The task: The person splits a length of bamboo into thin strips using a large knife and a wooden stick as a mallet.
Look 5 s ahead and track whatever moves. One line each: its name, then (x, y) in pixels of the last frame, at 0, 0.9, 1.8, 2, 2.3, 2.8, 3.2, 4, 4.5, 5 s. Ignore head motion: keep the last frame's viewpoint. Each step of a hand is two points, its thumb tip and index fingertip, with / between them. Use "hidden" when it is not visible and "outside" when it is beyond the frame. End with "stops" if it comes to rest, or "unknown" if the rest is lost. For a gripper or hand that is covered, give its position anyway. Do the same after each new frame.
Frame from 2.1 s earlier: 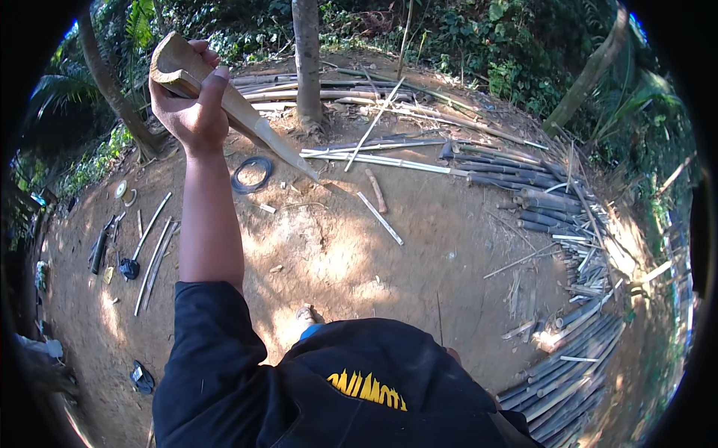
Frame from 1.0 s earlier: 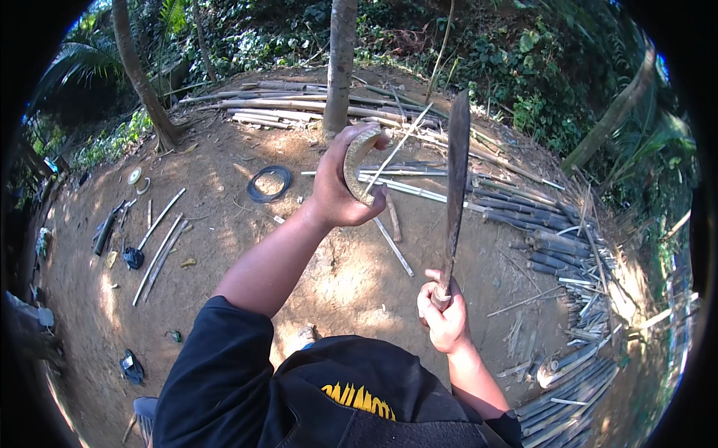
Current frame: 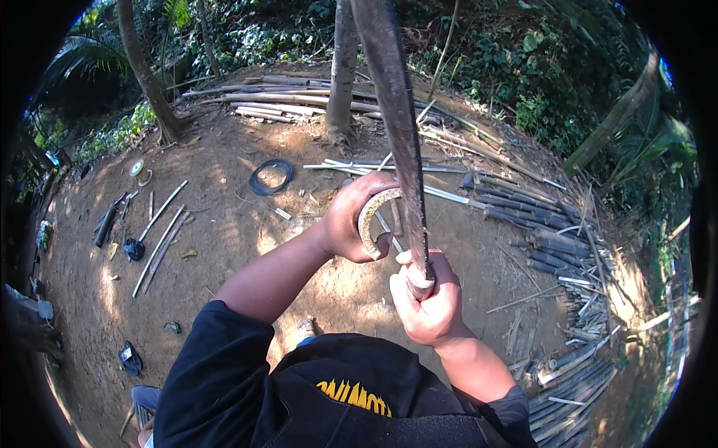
long half-split bamboo pole: (371, 215) (362, 212) (375, 213) (380, 214) (381, 217) (379, 234) (382, 242) (412, 210) (422, 190) (433, 191)
machete with wooden handle: (406, 157) (387, 164) (569, 223) (524, 180) (404, 164) (340, 206) (334, 211) (429, 162) (451, 129) (462, 140)
left hand: (386, 236)/(401, 183) (372, 227)/(358, 210) (375, 223)/(366, 209) (381, 224)/(373, 210) (393, 234)/(375, 211) (372, 292)/(354, 245) (368, 300)/(352, 255) unknown
right hand: (393, 279)/(404, 262) (380, 288)/(388, 279) (430, 291)/(441, 285) (414, 285)/(427, 278) (392, 278)/(402, 272) (377, 311)/(384, 296) (379, 317)/(387, 303) (427, 259)/(432, 255) (449, 239)/(452, 231) (460, 241)/(463, 236)

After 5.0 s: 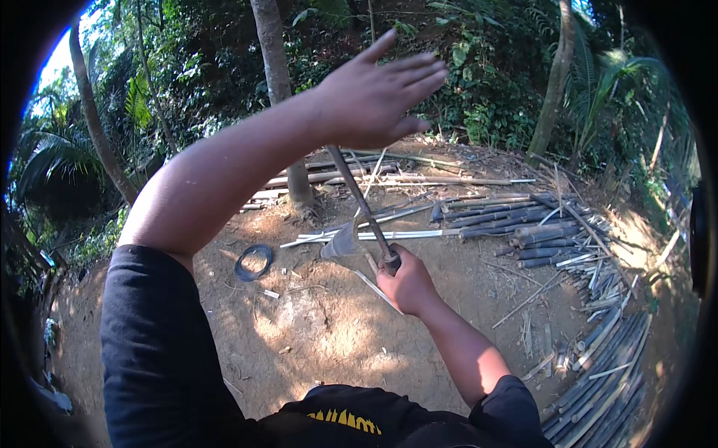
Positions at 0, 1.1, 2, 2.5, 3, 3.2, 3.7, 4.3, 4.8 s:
long half-split bamboo pole: (343, 241) (347, 238) (369, 234) (387, 236) (381, 231) (393, 227) (384, 235) (397, 244) (418, 238)
machete with wooden handle: (355, 190) (361, 201) (382, 201) (400, 186) (393, 188) (409, 185) (392, 194) (407, 200) (436, 205)
left hand: (403, 157)/(410, 115) (419, 142)/(422, 103) (433, 168)/(443, 133) (493, 124)/(492, 81) (440, 153)/(445, 118) (451, 154)/(454, 122) (442, 148)/(449, 118) (464, 163)/(466, 142) (479, 171)/(472, 159)
right hand: (379, 275)/(385, 269) (385, 271)/(390, 267) (398, 263)/(404, 256) (413, 266)/(417, 262) (411, 256)/(420, 243) (427, 252)/(437, 237) (413, 263)/(418, 256) (426, 269)/(431, 259) (444, 260)/(448, 249)

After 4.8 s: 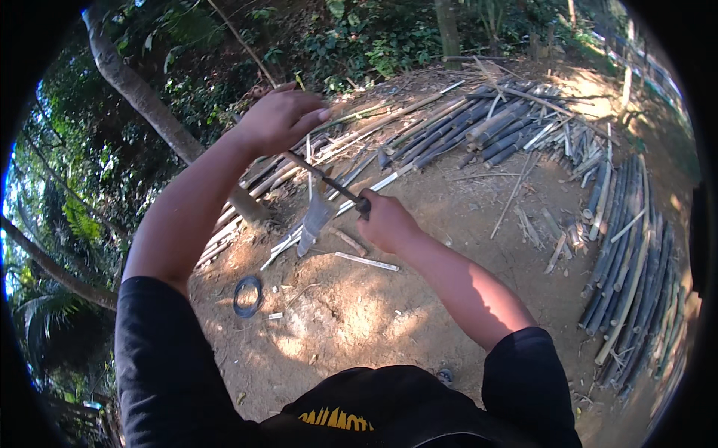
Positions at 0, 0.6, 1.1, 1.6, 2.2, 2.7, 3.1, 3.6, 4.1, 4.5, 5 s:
long half-split bamboo pole: (316, 215) (300, 234) (286, 218) (252, 218) (260, 217) (270, 178) (281, 171) (297, 169) (304, 170) (312, 167) (242, 140)
machete with wooden handle: (314, 172) (286, 212) (281, 176) (262, 180) (285, 166) (297, 116) (305, 136) (327, 133) (334, 128) (340, 120) (284, 118)
left hand: (326, 114)/(325, 105) (249, 201)/(240, 193) (247, 168)/(234, 166) (238, 143)/(242, 138) (248, 166)/(244, 160) (259, 114)/(260, 112) (271, 131)/(270, 129) (293, 122)/(294, 123) (304, 120)/(306, 117) (310, 113)/(312, 108) (239, 97)/(234, 69)
right hand: (362, 218)/(364, 203) (338, 266)/(339, 251) (344, 211)/(343, 204) (303, 232)/(309, 222) (325, 205)/(333, 201) (336, 156)/(347, 151) (335, 163)/(341, 162) (355, 163)/(360, 156) (359, 157)/(366, 151) (367, 155)/(376, 146) (278, 134)/(289, 132)

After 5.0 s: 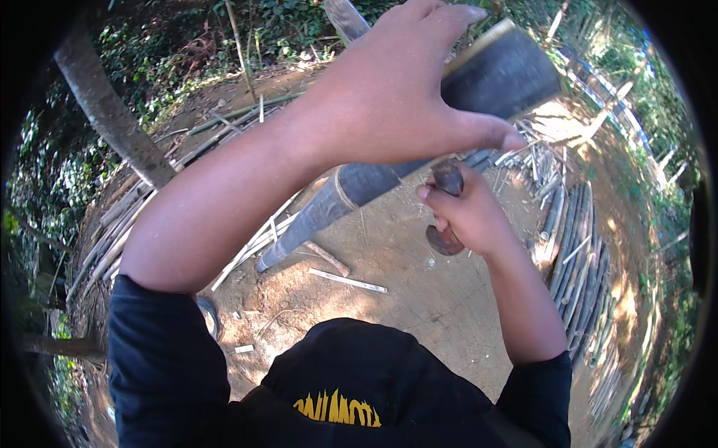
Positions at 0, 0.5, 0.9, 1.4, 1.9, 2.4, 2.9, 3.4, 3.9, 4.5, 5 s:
long half-split bamboo pole: (346, 190) (278, 193) (346, 209) (386, 197) (389, 204) (357, 210) (310, 190) (273, 160) (239, 200) (340, 172) (348, 170)
machete with wooden handle: (432, 157) (327, 132) (336, 160) (368, 174) (371, 164) (321, 166) (274, 163) (260, 156) (244, 219) (297, 184) (294, 192)
left hand: (506, 124)/(482, 4) (366, 39)/outside (462, 91)/outside (486, 106)/(453, 36) (474, 98)/(461, 48) (428, 74)/(407, 4) (346, 53)/outside (277, 43)/outside (180, 73)/outside (430, 34)/(419, 2) (415, 27)/outside
right hand: (422, 192)/(432, 187) (325, 193)/(314, 171) (331, 232)/(333, 216) (380, 224)/(384, 213) (391, 213)/(394, 205) (331, 239)/(335, 228) (290, 241)/(300, 225) (277, 241)/(288, 226) (271, 266)/(271, 252) (327, 232)/(330, 220) (302, 241)/(311, 229)

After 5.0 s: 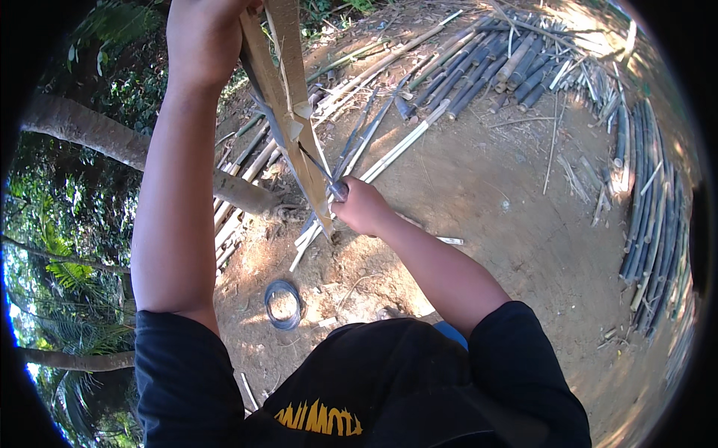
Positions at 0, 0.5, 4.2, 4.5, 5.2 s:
long half-split bamboo pole: (294, 129) (224, 150) hidden hidden (278, 133)
machete with wooden handle: (313, 161) (282, 178) (257, 212) (273, 203) (275, 185)
left hand: outside (66, 68)/outside unknown
right hand: (332, 208)/(342, 194) (302, 225)/(306, 208) (268, 241)/(276, 233) (282, 227)/(289, 221) (302, 206)/(309, 205)

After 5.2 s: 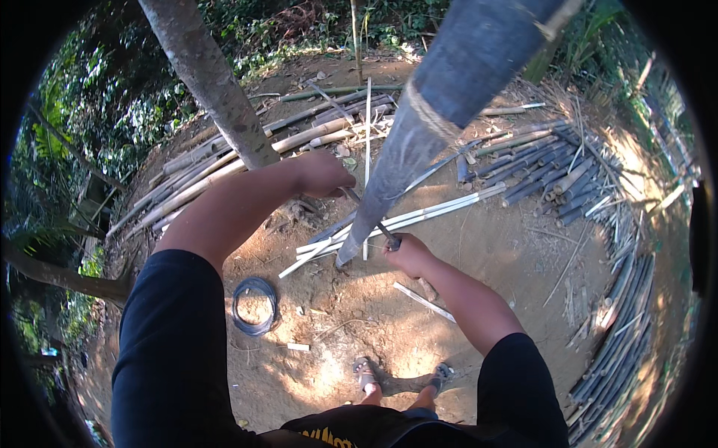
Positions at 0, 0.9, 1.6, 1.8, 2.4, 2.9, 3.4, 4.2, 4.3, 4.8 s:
long half-split bamboo pole: (406, 151) (414, 181) (401, 180) (401, 185) (339, 207) (361, 176) (366, 171) (343, 186) (337, 183) (344, 193)
machete with wooden handle: (365, 209) (380, 185) (381, 177) (385, 175) (360, 203) (351, 202) (348, 201) (345, 213) (334, 195) (352, 247)
left hand: (339, 197)/(345, 186) (357, 179)/(350, 171) (359, 173)/(355, 162) (358, 167)/(352, 159) (374, 135)/(343, 90) (362, 134)/(340, 111) (362, 132)/(341, 109) (332, 137)/(327, 116) (330, 141)/(327, 121) (340, 122)/(325, 105)
right hand: (386, 254)/(390, 254) (412, 224)/(413, 220) (415, 216)/(416, 212) (421, 207)/(421, 201) (375, 229)/(378, 223) (368, 232)/(375, 223) (364, 236)/(374, 224) (354, 250)/(358, 239) (348, 242)/(355, 232) (369, 276)/(372, 270)

